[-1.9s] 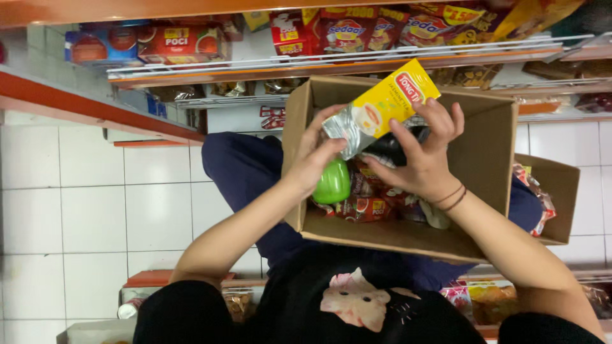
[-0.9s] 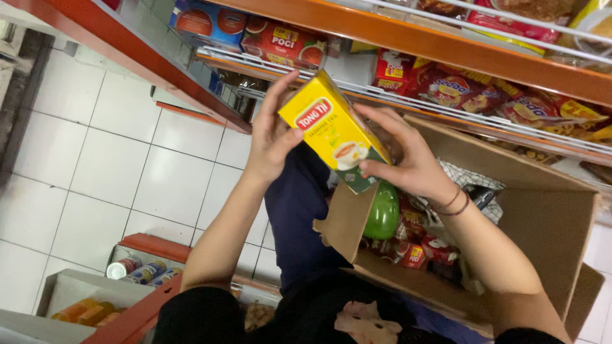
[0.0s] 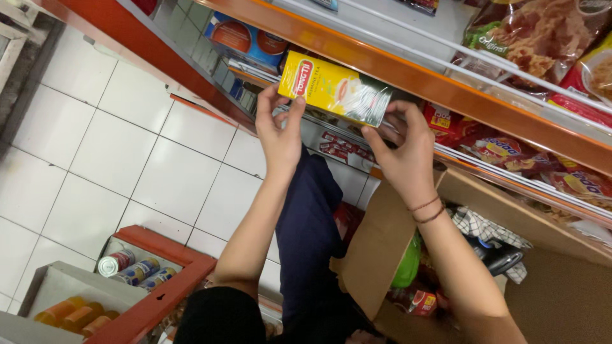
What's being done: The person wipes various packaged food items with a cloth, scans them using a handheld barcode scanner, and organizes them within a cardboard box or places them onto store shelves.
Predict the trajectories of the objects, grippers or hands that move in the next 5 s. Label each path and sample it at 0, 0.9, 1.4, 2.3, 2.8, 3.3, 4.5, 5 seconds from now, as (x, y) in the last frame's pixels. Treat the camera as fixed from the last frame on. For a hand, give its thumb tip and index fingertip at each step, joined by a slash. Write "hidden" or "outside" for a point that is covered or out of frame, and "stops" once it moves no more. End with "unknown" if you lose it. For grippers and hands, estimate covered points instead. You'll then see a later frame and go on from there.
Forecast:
yellow Tong Tji tea box: (336, 89) (337, 80) (333, 71) stops
red Teh Poci tea box: (418, 301) (418, 301) (418, 301) (418, 301) (418, 301) (418, 301) (400, 288) (474, 315)
large open cardboard box: (478, 268) (478, 268) (478, 268) (478, 268) (477, 280) (495, 288) stops
left hand: (301, 103)/(287, 90) (315, 110)/(285, 65) (304, 103)/(275, 55) (310, 115)/(277, 72) (424, 223)/(431, 169) (416, 239)/(426, 182) (393, 298)/(405, 286) (477, 304)/(477, 287)
right hand: (367, 130)/(387, 110) (375, 137)/(383, 103) (359, 153)/(370, 102) (368, 148)/(378, 109) (462, 156)/(453, 149) (561, 254)/(556, 253) (559, 277)/(553, 277) (534, 293)/(544, 272)

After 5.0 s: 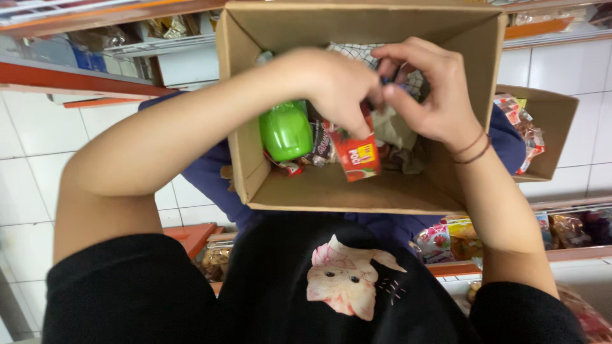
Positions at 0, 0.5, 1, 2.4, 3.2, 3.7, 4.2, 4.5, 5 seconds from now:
red Teh Poci tea box: (355, 148) (501, 62) (485, 39) (458, 75) (417, 61) (583, 25) (437, 65) (525, 23) (452, 66)
pale green cloth: (396, 136) (396, 136) (407, 161) outside outside (505, 73) outside (541, 6) outside
left hand: (356, 136)/(362, 119) outside/(393, 7) (413, 150)/(419, 142) (481, 40)/outside (458, 7)/outside (418, 118)/(438, 86) (472, 31)/outside (456, 117)/(508, 63) (438, 39)/outside
right hand: (384, 87)/(382, 55) (559, 56)/(471, 11) (554, 27)/outside (490, 58)/(470, 5) (459, 40)/outside outside (482, 39)/outside (565, 40)/outside (535, 18)/outside

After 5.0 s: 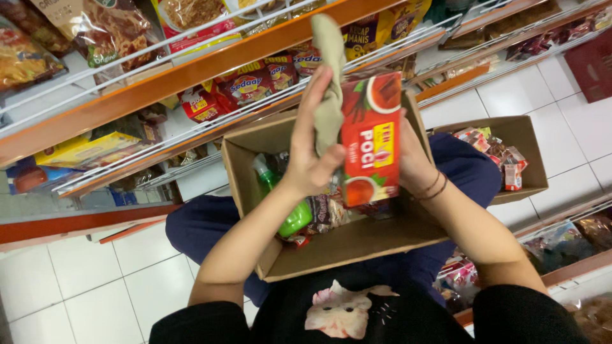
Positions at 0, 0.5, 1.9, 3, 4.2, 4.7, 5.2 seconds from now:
red Teh Poci tea box: (371, 140) (433, 111) (399, 117) (407, 118) (392, 154) (383, 159) (404, 124)
pale green cloth: (328, 88) (358, 151) (359, 209) stops
white checkered cloth: (312, 134) (312, 134) (332, 154) (368, 160) (364, 185) (338, 153) (373, 174)
left hand: (338, 138)/(321, 83) (363, 198)/(375, 158) (318, 168)/(316, 161) (382, 185)/(383, 130) (362, 205)/(356, 169) (346, 148)/(333, 117) (377, 200)/(377, 162)
right hand: (405, 101)/(370, 86) (450, 106)/(421, 87) (418, 121)/(394, 104) (404, 145)/(378, 115) (403, 133)/(362, 125) (403, 137)/(355, 135) (417, 114)/(384, 99)

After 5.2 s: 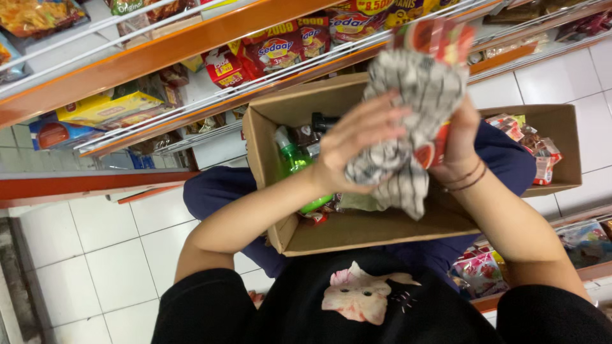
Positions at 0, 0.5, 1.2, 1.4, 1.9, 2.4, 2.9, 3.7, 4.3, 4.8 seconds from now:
red Teh Poci tea box: (435, 91) (435, 83) (418, 91) (424, 90) (425, 118) (396, 147) (404, 130) (376, 108) (316, 155) (333, 159)
white checkered cloth: (406, 129) (315, 173) (319, 180) stops
black handheld barcode scanner: (327, 123) (327, 123) (376, 116) (370, 111) (341, 78) (361, 71) (336, 144) (364, 139) (331, 125) (307, 115)
large open cardboard box: (359, 162) (359, 162) (359, 162) (359, 162) (359, 162) (359, 162) (359, 162) (359, 162) (359, 162) (377, 155)
left hand: (396, 170)/(403, 128) (346, 186)/(354, 144) (363, 143)/(352, 118) (360, 140)/(344, 119) (357, 140)/(345, 115) (362, 118)/(351, 84) (321, 178)/(325, 142) (357, 147)/(370, 131) (301, 159)/(289, 110) (278, 141)/(244, 114)
right hand: (453, 79)/(415, 61) (463, 76)/(418, 68) (450, 82)/(401, 80) (451, 80)/(398, 81) (432, 95)/(372, 106) (404, 121)/(373, 120) (421, 97)/(394, 102) (375, 128)/(403, 73) (329, 165)/(315, 111) (337, 176)/(330, 120)

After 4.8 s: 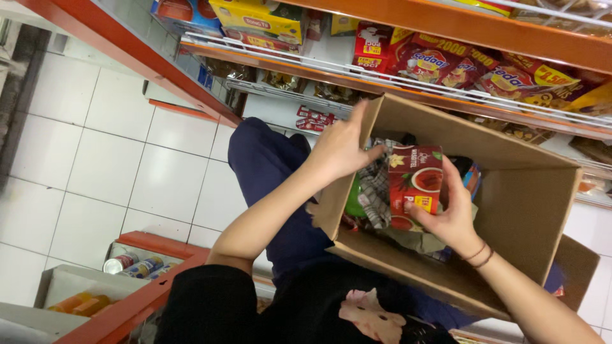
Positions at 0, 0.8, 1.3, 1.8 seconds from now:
red Teh Poci tea box: (415, 186) (337, 67) (259, 78) (213, 84)
large open cardboard box: (447, 205) (423, 195) (428, 160) (428, 160)
left hand: (378, 142)/(362, 100) (333, 157)/(321, 158) (234, 116)/(232, 88) (187, 78)/(177, 58)
right hand: (407, 202)/(436, 153) (342, 76)/(338, 42) (275, 87)/(257, 58) (244, 102)/(236, 59)

